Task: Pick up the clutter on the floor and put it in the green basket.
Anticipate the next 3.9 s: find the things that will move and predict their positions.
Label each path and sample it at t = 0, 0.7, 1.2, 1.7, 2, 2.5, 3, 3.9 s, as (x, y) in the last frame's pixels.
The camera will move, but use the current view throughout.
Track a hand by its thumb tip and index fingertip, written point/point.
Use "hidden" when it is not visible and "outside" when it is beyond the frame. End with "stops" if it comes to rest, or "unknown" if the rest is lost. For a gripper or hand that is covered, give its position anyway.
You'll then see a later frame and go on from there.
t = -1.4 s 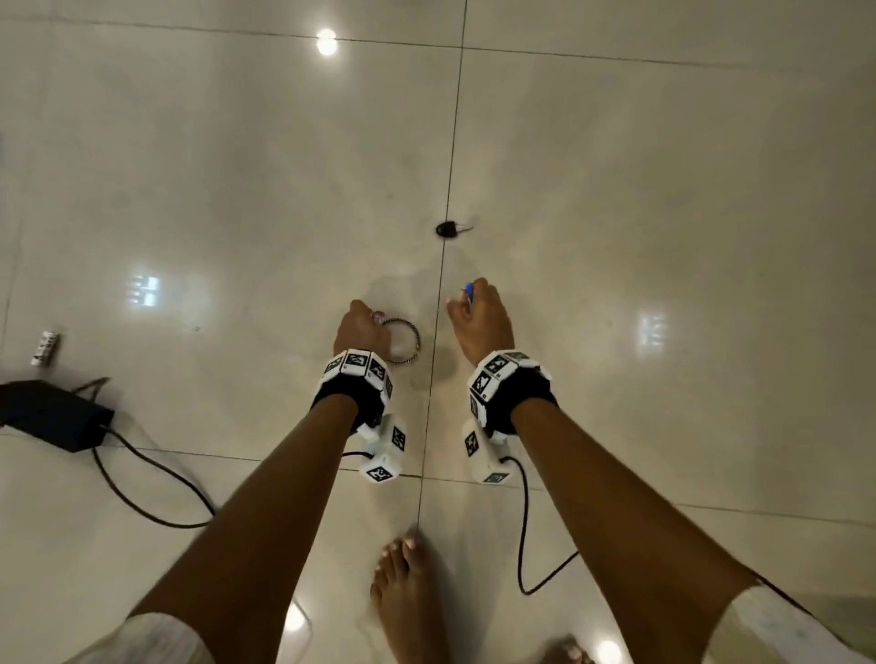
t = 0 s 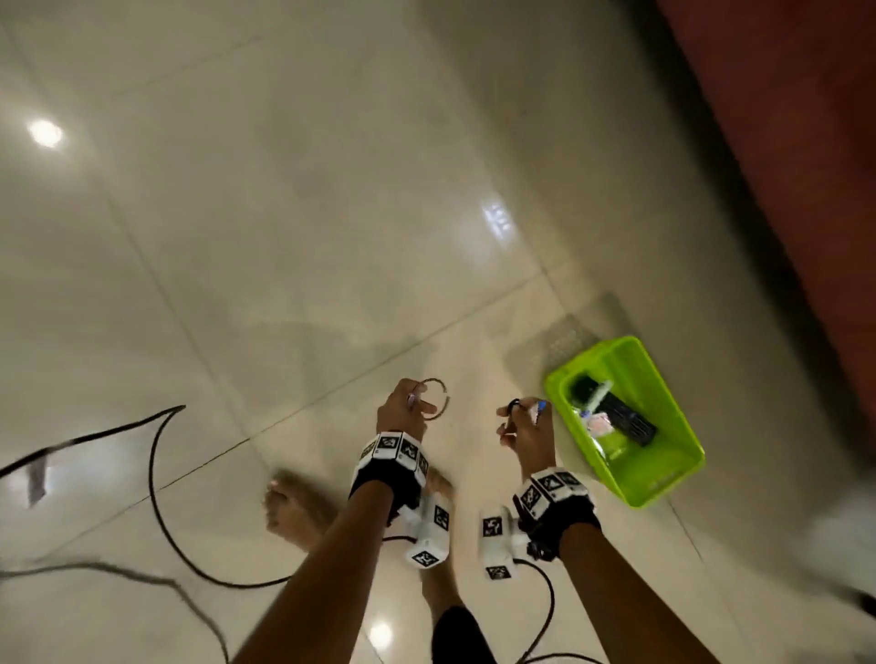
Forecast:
metal bangle: (430, 398) (594, 413) (625, 412) (653, 412) stops
black-headed key: (512, 411) (587, 380) stops
small white and blue packet: (539, 408) (600, 368) stops
green plastic basket: (626, 420) (626, 420) (626, 420) (637, 426) (624, 422) (763, 525) outside outside
red and white sachet: (412, 400) (593, 400) (625, 403) (656, 405) stops
left hand: (414, 401)/(432, 396) (593, 409)/(590, 401) (640, 393)/(612, 387) (608, 398)/(609, 383) (583, 378)/(577, 362) (714, 480)/(712, 457) unknown
right hand: (519, 410)/(521, 410) (610, 386)/(613, 387) (642, 425)/(638, 426) (669, 487)/(685, 485) (656, 497)/(649, 497) (808, 653)/(802, 641) unknown

